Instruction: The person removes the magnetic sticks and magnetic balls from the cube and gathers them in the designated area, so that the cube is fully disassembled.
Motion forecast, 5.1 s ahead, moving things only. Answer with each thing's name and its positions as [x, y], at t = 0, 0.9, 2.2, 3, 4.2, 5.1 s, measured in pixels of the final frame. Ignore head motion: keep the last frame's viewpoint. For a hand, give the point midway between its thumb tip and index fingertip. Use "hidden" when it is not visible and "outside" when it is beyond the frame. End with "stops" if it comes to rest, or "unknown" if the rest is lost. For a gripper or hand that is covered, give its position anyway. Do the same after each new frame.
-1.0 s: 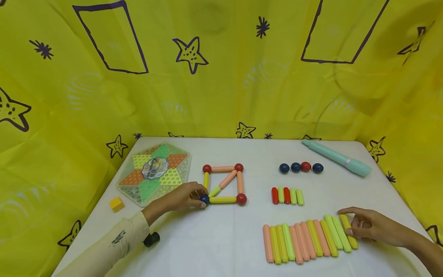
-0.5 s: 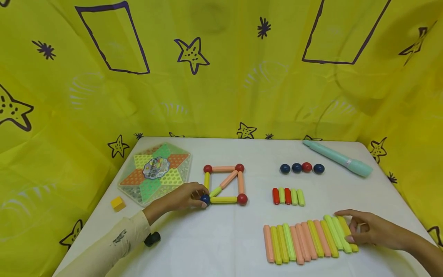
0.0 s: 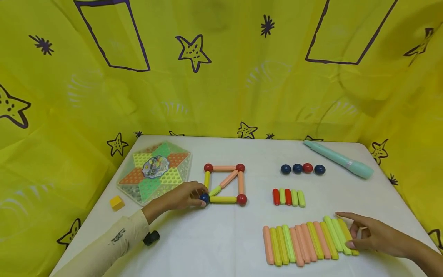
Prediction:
red magnetic ball: [242, 199] [242, 199] [241, 199] [243, 201] [273, 166] [276, 169]
left hand: [210, 201] [208, 177] [212, 198] stops
right hand: [343, 228] [298, 198] [242, 203] [243, 202] [275, 168] [278, 171]

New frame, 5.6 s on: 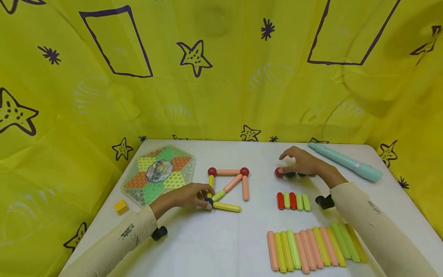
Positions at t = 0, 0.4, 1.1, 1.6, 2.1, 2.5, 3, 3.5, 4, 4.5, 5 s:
long pink magnetic stick: [246, 189] [246, 189] [246, 179] [248, 173] [252, 173] [277, 179] [348, 205] [375, 244] [368, 245] [368, 247] [362, 237]
right hand: [283, 166] [257, 166] [248, 175] [250, 173] [253, 174] [273, 174] [340, 197] [365, 231] [358, 231] [360, 232] [355, 218]

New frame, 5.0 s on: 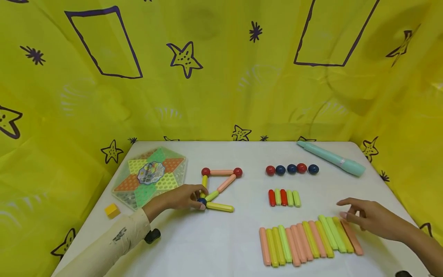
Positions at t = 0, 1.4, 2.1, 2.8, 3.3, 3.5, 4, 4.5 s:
red magnetic ball: [238, 172] [237, 171] [238, 172] [240, 169] [252, 159] [257, 162] [258, 169] [259, 170]
right hand: [342, 211] [238, 176] [237, 177] [240, 173] [253, 161] [258, 164] [260, 171] [259, 155]

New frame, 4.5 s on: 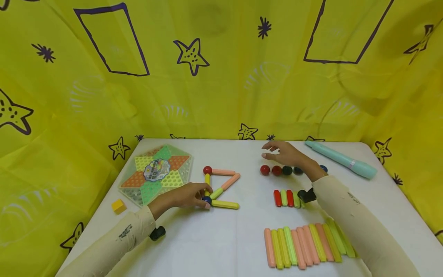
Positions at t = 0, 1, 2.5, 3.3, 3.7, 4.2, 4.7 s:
long pink magnetic stick: [230, 182] [233, 184] [237, 181] [349, 204] [370, 219] [374, 240] [367, 240]
right hand: [265, 154] [241, 184] [236, 183] [342, 195] [364, 211] [368, 225] [360, 209]

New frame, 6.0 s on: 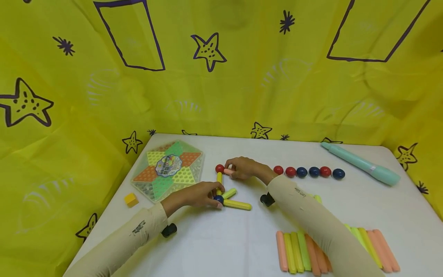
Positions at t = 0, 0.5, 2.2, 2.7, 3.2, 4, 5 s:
long pink magnetic stick: [231, 172] [233, 170] [397, 248] [390, 248] [381, 249] hidden hidden
right hand: [230, 174] [232, 171] [390, 231] [382, 236] [378, 236] [251, 201] [245, 202]

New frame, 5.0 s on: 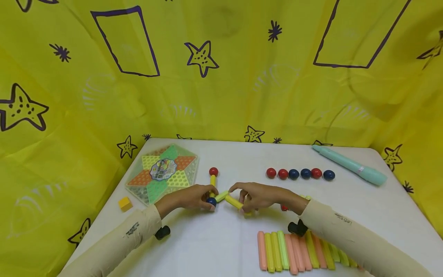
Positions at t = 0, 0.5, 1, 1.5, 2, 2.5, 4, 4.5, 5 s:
long yellow magnetic stick: [237, 205] [314, 204] [383, 238] [379, 246] [377, 247] [371, 241] stops
short light green magnetic stick: [221, 196] [221, 196] [221, 196] [221, 196] [221, 196] [221, 196] [223, 201] [242, 190] [298, 191]
right hand: [238, 204] [312, 199] [376, 229] [373, 234] [371, 234] [315, 194] [230, 202] [243, 189] [298, 192]

